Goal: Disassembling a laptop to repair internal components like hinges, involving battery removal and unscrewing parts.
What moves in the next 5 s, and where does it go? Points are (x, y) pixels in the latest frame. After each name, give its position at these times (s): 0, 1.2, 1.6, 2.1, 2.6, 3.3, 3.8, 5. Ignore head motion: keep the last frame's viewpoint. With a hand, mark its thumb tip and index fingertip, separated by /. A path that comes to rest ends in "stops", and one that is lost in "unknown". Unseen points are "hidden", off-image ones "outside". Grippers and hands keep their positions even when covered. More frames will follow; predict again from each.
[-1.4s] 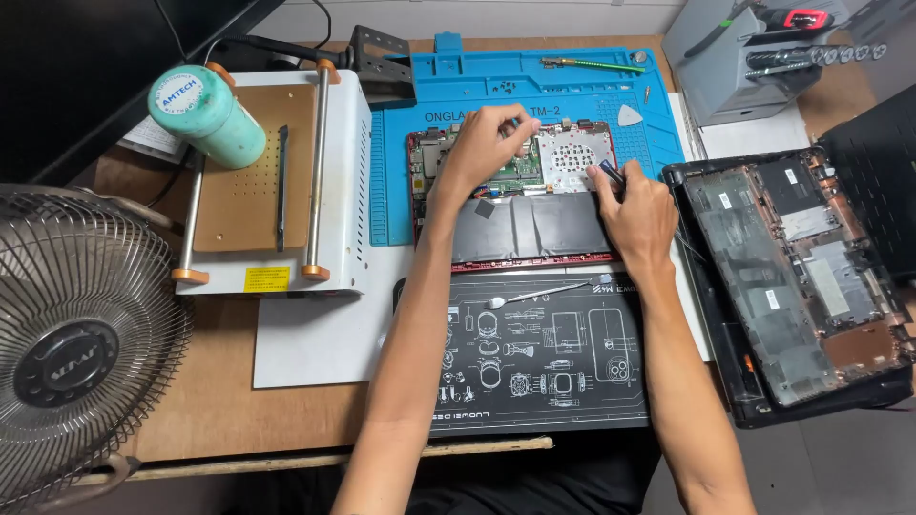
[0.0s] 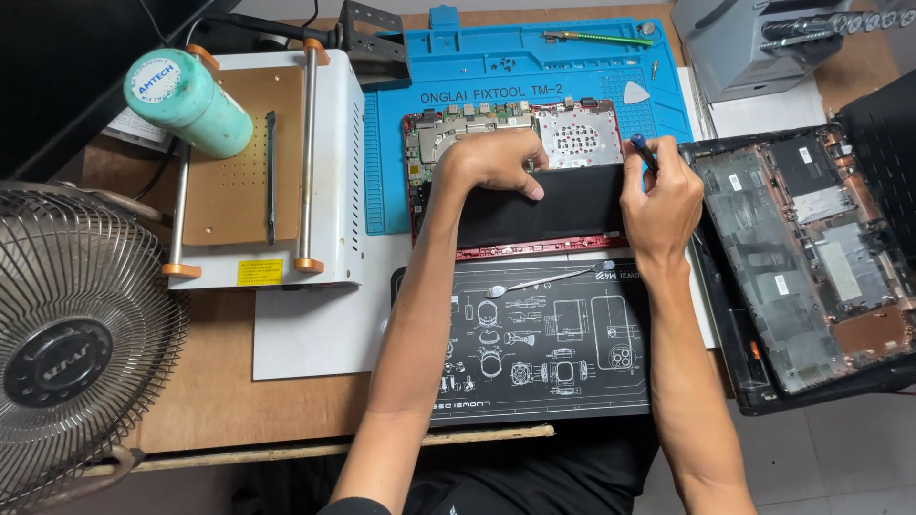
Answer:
flat black laptop battery: (541, 207) (565, 234) (774, 210) outside outside (797, 240) (782, 245) (778, 258)
blue-capped black screwdriver: (647, 157) (650, 246) (821, 260) outside outside (852, 351) (834, 339) (884, 348)
left hand: (543, 192)/(538, 172) (626, 211)/(630, 217) (761, 137)/(763, 46) outside/(886, 228) (894, 277)/outside (805, 295)/(859, 295) (726, 149)/(752, 125) (728, 183)/(727, 171)
right hand: (630, 145)/(637, 162) (597, 281)/(639, 234) (728, 268)/(826, 260) (826, 290)/outside outside (783, 345)/(864, 311) (779, 330)/(861, 308) (826, 331)/(867, 312)

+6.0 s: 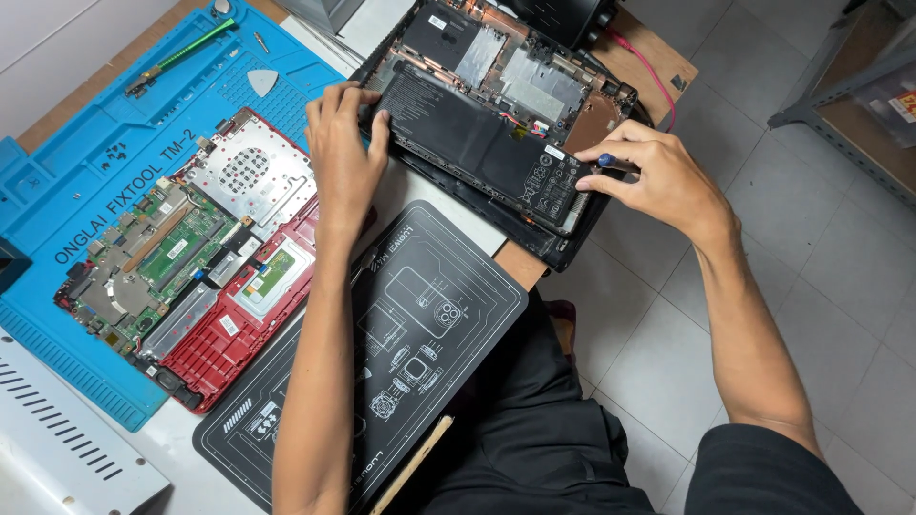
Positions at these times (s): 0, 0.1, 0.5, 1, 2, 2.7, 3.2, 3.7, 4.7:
blue-capped black screwdriver: (625, 167) (624, 169) (578, 119) (249, 181) (268, 230) (265, 229) (270, 229) (270, 230) (264, 226)
left hand: (385, 111)/(378, 101) (384, 111)/(377, 103) (357, 114)/(355, 99) (97, 229)/(112, 222) (225, 264)/(221, 258) (226, 274)/(218, 262) (225, 273)/(217, 259) (233, 269)/(221, 257) (234, 267)/(224, 257)
right hand: (581, 184)/(575, 157) (580, 186)/(575, 156) (576, 137)/(570, 111) (243, 196)/(215, 165) (257, 235)/(237, 231) (259, 233)/(240, 227) (250, 236)/(242, 227) (247, 235)/(242, 230) (258, 231)/(241, 226)

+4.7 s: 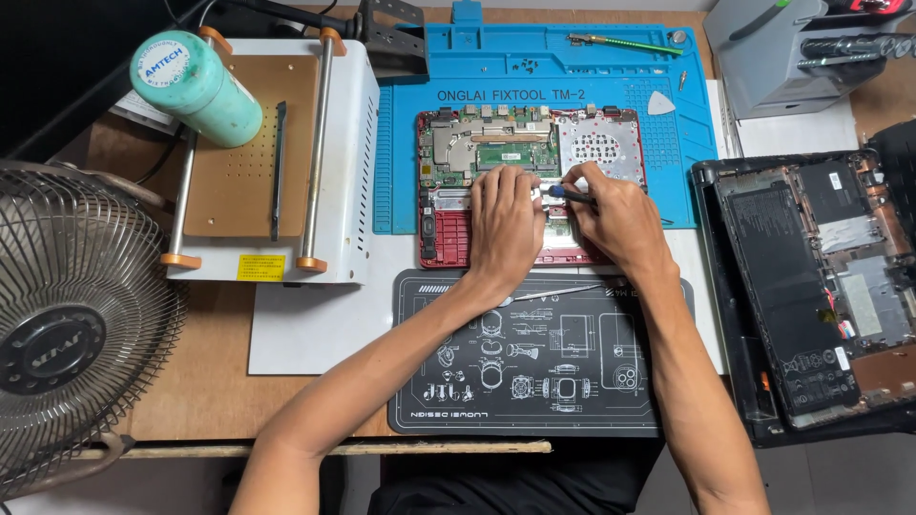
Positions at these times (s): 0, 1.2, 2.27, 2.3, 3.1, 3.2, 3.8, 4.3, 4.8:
blue-capped black screwdriver: (584, 199) (579, 217) (590, 208) (591, 209) (617, 258) (638, 269) (672, 172) (661, 169) (663, 197)
left hand: (532, 203)/(535, 191) (533, 217)/(534, 200) (526, 208)/(536, 182) (525, 208)/(535, 179) (520, 189)/(542, 172) (508, 171)/(526, 157) (504, 182)/(507, 175) (502, 184)/(506, 182) (502, 176)/(503, 181)
right hand: (575, 198)/(571, 185) (575, 207)/(570, 199) (584, 204)/(580, 185) (585, 203)/(582, 183) (606, 231)/(594, 211) (622, 236)/(603, 219) (667, 181)/(687, 146) (661, 183)/(656, 180) (722, 123)/(749, 115)

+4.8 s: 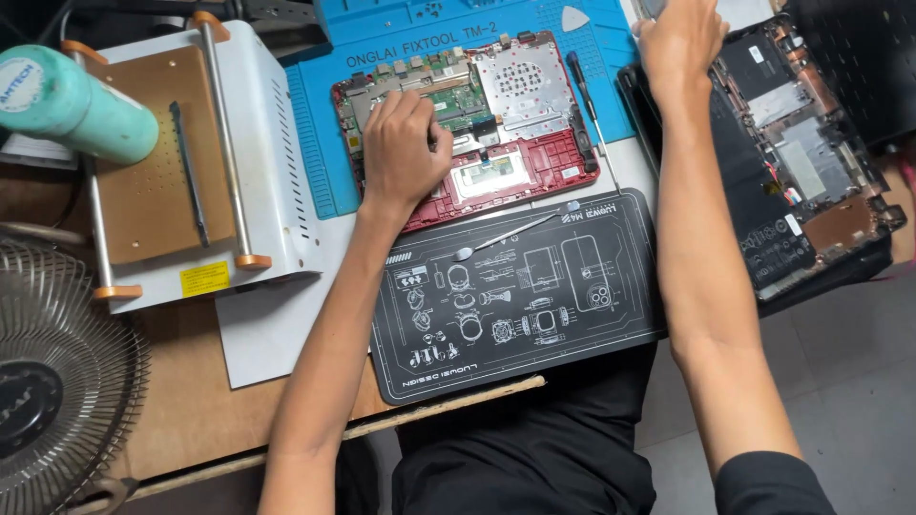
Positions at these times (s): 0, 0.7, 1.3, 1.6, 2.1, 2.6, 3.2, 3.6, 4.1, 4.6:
metal tweezers: hidden hidden (644, 7) outside outside (505, 101) (480, 120) (479, 123) (487, 113) (485, 122)
left hand: (431, 127)/(433, 132) (429, 125)/(430, 135) (426, 116)/(433, 129) (428, 106)/(431, 126) (440, 111)/(436, 126) (442, 127)/(437, 136) (442, 135)/(437, 137) (442, 133)/(436, 135) stops
right hand: (641, 21)/(664, 6) (648, 34)/(649, 38) (641, 36)/(647, 38) outside outside (509, 117)/(509, 90) (503, 131)/(486, 107) (501, 135)/(484, 110) (507, 127)/(492, 105) (502, 132)/(490, 114)

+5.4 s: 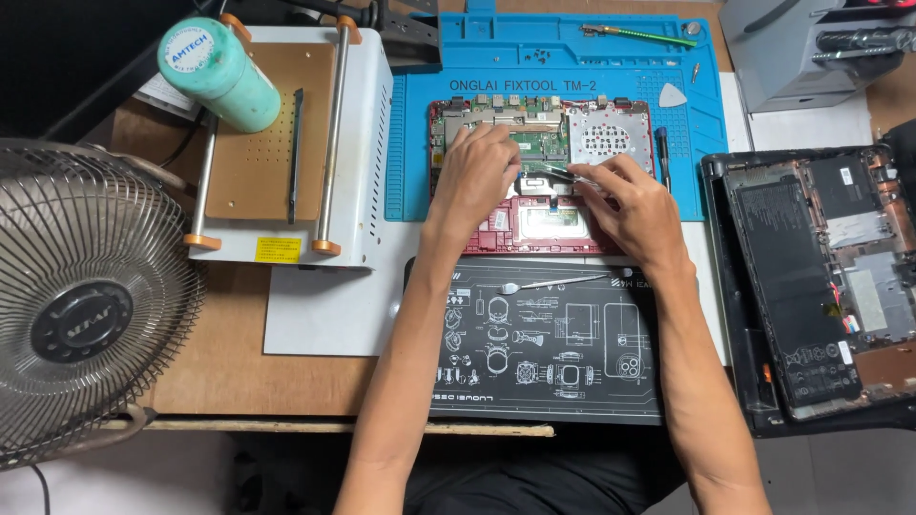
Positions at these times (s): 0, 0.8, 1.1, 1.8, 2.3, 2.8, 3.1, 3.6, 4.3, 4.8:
metal tweezers: (561, 175) (568, 174) (567, 177) (557, 177) (554, 178) (555, 177) (556, 166) (667, 153) (761, 164) (737, 134)
long silver metal pry tool: (747, 122) (747, 122) (747, 122) (747, 122) (747, 122) (747, 122) (747, 122) hidden hidden (728, 137)
left hand: (515, 167)/(512, 172) (511, 174)/(518, 178) (513, 167)/(517, 178) (513, 167)/(514, 168) (511, 169)/(510, 172) (505, 159)/(517, 167) (508, 171)/(523, 160) (518, 163)/(526, 148) (518, 163)/(522, 165) (516, 163)/(520, 168)
right hand: (582, 189)/(573, 171) (584, 191)/(573, 173) (585, 191)/(574, 174) (575, 187)/(560, 178) (573, 185)/(560, 182) (575, 183)/(561, 183) (579, 177)/(565, 172) (659, 149)/(666, 133) (764, 174)/(764, 151) (742, 156)/(730, 134)

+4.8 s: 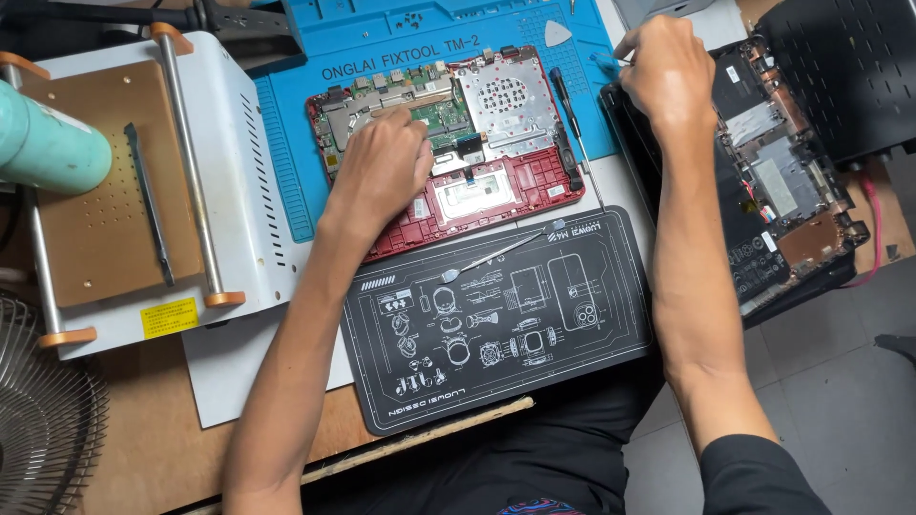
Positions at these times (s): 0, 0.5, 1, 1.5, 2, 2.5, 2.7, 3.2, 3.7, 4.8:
long silver metal pry tool: (618, 63) (550, 69) (527, 117) (550, 78) (536, 97) stops
left hand: (415, 144)/(422, 147) (410, 145)/(422, 135) (452, 142)/(448, 132) (463, 179)/(469, 171) (471, 182)/(467, 182) stops
right hand: (636, 79)/(619, 59) (558, 78)/(551, 65) (532, 96)/(522, 82) (533, 90)/(521, 84) (522, 98)/(522, 84) (528, 99)/(527, 87) (528, 99)/(528, 86) (527, 98)/(523, 86) (521, 101)/(520, 90) (518, 99)/(517, 90)

